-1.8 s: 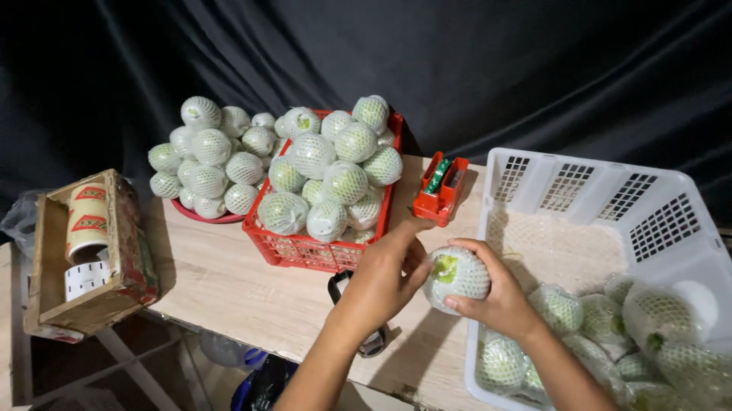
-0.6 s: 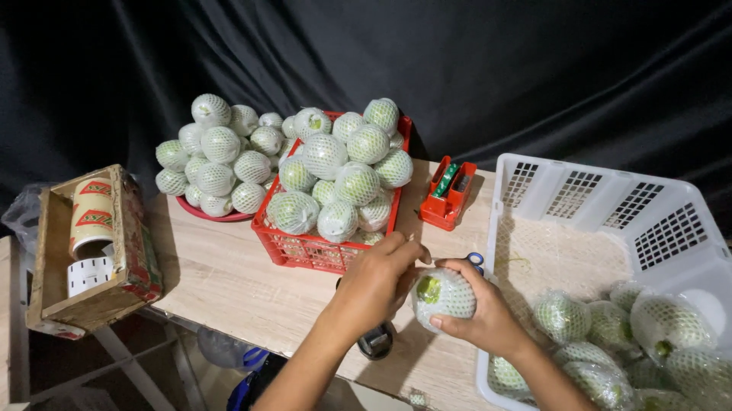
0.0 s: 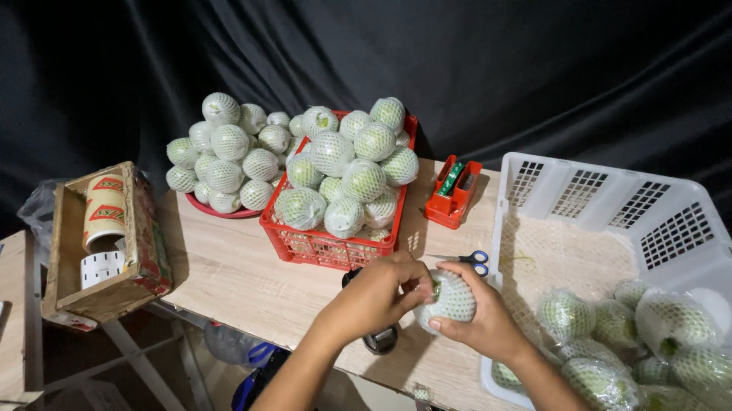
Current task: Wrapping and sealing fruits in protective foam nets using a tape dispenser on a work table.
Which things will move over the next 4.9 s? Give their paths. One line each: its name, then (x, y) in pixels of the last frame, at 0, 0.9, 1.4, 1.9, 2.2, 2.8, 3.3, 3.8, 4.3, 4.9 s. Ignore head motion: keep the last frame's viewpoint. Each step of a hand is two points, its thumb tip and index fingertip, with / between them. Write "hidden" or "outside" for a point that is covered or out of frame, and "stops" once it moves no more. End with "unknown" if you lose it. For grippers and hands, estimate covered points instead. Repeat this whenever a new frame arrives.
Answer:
green guava in white foam net and plastic: (446, 303) (453, 324) (447, 321) (444, 322) (429, 307) (432, 304) (436, 312) (438, 310) (435, 316) (431, 310)
left hand: (432, 298)/(425, 297) (416, 302)/(447, 297) (418, 290)/(422, 283) (417, 282)/(428, 275) (396, 270)/(404, 260) (401, 274)/(411, 258) (419, 275)/(427, 266) (408, 288)/(426, 269) (422, 273)/(427, 264) (401, 284)/(400, 279)
right hand: (431, 323)/(437, 268) (444, 334)/(443, 289) (469, 312)/(445, 285) (490, 290)/(452, 283) (437, 321)/(441, 278) (462, 288)/(435, 283) (464, 304)/(441, 280) (466, 297)/(450, 278) (468, 294)/(418, 304) (447, 329)/(437, 277)

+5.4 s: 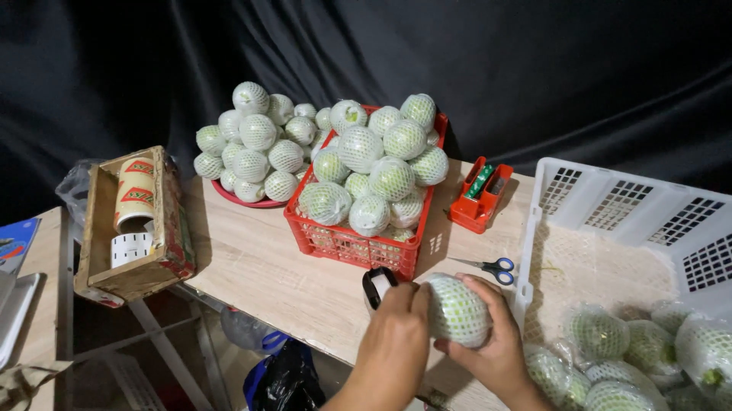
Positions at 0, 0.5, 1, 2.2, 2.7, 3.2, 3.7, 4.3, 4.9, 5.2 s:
green guava in white foam net and plastic: (455, 311) (427, 311) (351, 265) (356, 263) (384, 272) (392, 277) (396, 280) (420, 289) (453, 289) (460, 285)
left hand: (416, 324)/(426, 282) (400, 307)/(421, 299) (355, 279)/(336, 270) (361, 272)/(334, 254) (390, 276)/(365, 260) (384, 271)/(372, 263) (374, 270)/(378, 262) (411, 285)/(399, 274) (444, 290)/(437, 269) (438, 270)/(439, 266)
right hand: (438, 340)/(466, 281) (424, 352)/(441, 278) (398, 320)/(406, 344) (406, 362)/(394, 360) (408, 300)/(398, 260) (407, 289)/(404, 260) (419, 304)/(411, 255) (428, 277)/(423, 256) (469, 264)/(439, 260) (470, 262)/(445, 259)

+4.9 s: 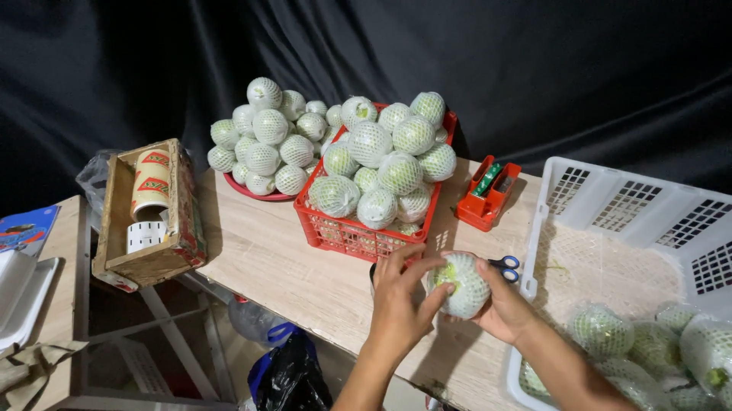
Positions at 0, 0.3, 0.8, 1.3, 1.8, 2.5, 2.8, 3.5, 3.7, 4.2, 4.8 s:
green guava in white foam net and plastic: (459, 284) (466, 280) (470, 284) (479, 283) (463, 291) (446, 286) (447, 285) (455, 289) (457, 287) (461, 282) (466, 269)
left hand: (450, 284)/(444, 263) (444, 264)/(446, 260) (458, 275)/(457, 269) (435, 270)/(466, 259) (432, 267)/(440, 258) (415, 261)/(423, 254) (415, 263)/(419, 252) (425, 264)/(431, 252) (427, 263)/(433, 248) (436, 260)/(435, 248) (442, 279)/(445, 256)
right hand: (475, 261)/(446, 256) (477, 259)/(451, 256) (479, 263)/(460, 262) (485, 270)/(474, 263) (503, 259)/(467, 268) (475, 285)/(459, 250) (440, 313)/(451, 258) (482, 269)/(459, 263) (485, 268)/(449, 269) (492, 266)/(441, 279) (494, 277)/(483, 247)

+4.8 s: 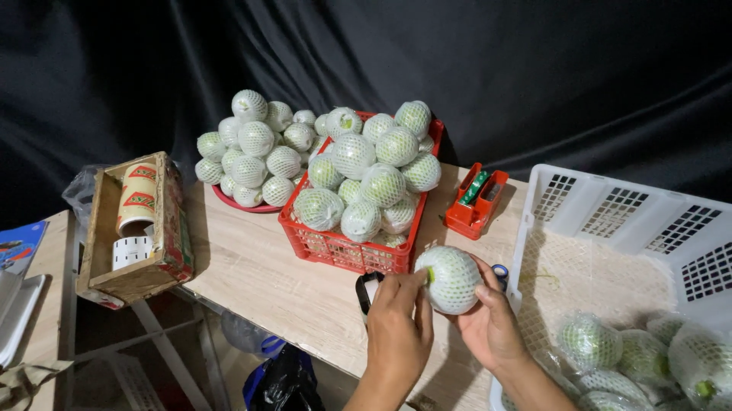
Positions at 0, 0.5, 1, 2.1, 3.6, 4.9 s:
green guava in white foam net and plastic: (448, 280) (435, 292) (357, 270) (361, 268) (409, 279) (410, 234)
left hand: (422, 291)/(425, 268) (424, 305)/(428, 280) (365, 285)/(343, 271) (375, 279)/(344, 268) (413, 285)/(395, 259) (414, 252)/(383, 219)
right hand: (477, 287)/(467, 256) (465, 277)/(437, 270) (400, 333)/(397, 330) (405, 372)/(410, 382) (423, 295)/(420, 249) (473, 264)/(455, 256)

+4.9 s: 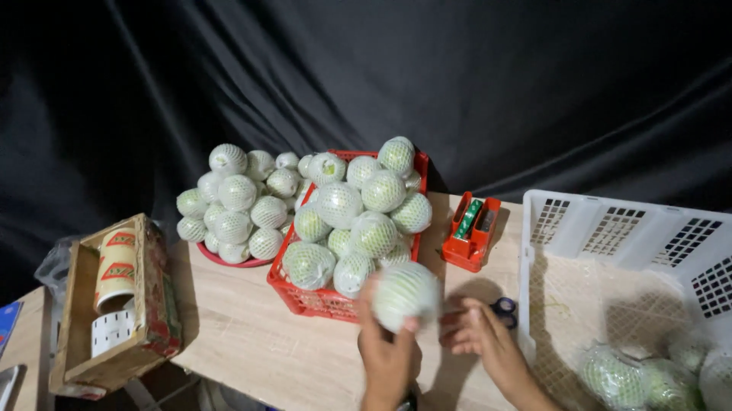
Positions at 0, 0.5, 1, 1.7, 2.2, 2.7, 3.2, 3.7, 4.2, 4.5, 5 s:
green guava in white foam net and plastic: (406, 296) (330, 231) (328, 239) stops
large guava in foam net and loose plastic: (719, 382) (719, 382) (719, 382) (719, 382) (720, 341) (645, 304) (594, 281) (577, 306) (557, 306) (574, 313) (576, 318)
left hand: (412, 316)/(376, 279) (357, 245)/(316, 224) (550, 302)/(538, 256) outside/(690, 343) outside/(700, 301) (711, 312)/(606, 280) (672, 296)/(570, 270) (596, 298)/(571, 256) (541, 278)/(541, 272) (541, 302)/(560, 299) (540, 306)/(547, 298)
right hand: (476, 311)/(456, 302) (453, 331)/(437, 326) (640, 310)/(631, 294) outside outside/(705, 401) outside (653, 279)/(631, 263) (624, 300)/(576, 276) (595, 311)/(575, 282) (599, 315)/(589, 288) (600, 323)/(592, 287)

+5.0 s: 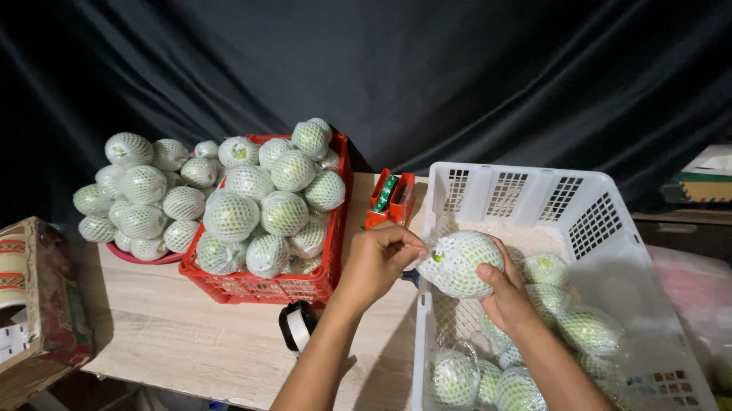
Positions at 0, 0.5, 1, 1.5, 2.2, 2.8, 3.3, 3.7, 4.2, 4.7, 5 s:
large guava in foam net and loose plastic: (465, 264) (464, 266) (468, 262) (463, 267) (456, 267) (458, 270) (456, 269) (456, 272) (455, 270) (457, 270) (451, 274)
left hand: (424, 253)/(428, 244) (430, 267)/(429, 262) (431, 258)/(428, 257) (424, 263)/(427, 247) (414, 237)/(419, 232) (422, 275)/(424, 273) (400, 237)/(402, 237) (404, 259)/(412, 256) (402, 251)/(404, 243) (425, 269)/(424, 245) (421, 255)/(424, 252)
right hand: (480, 264)/(478, 236) (481, 264)/(478, 240) (480, 260)/(481, 239) (472, 265)/(474, 243) (479, 263)/(474, 244) (477, 262)/(470, 245) (470, 267)/(468, 247) (464, 269)/(467, 246) (463, 278)/(470, 247) (463, 279)/(473, 245) (492, 260)/(468, 245)

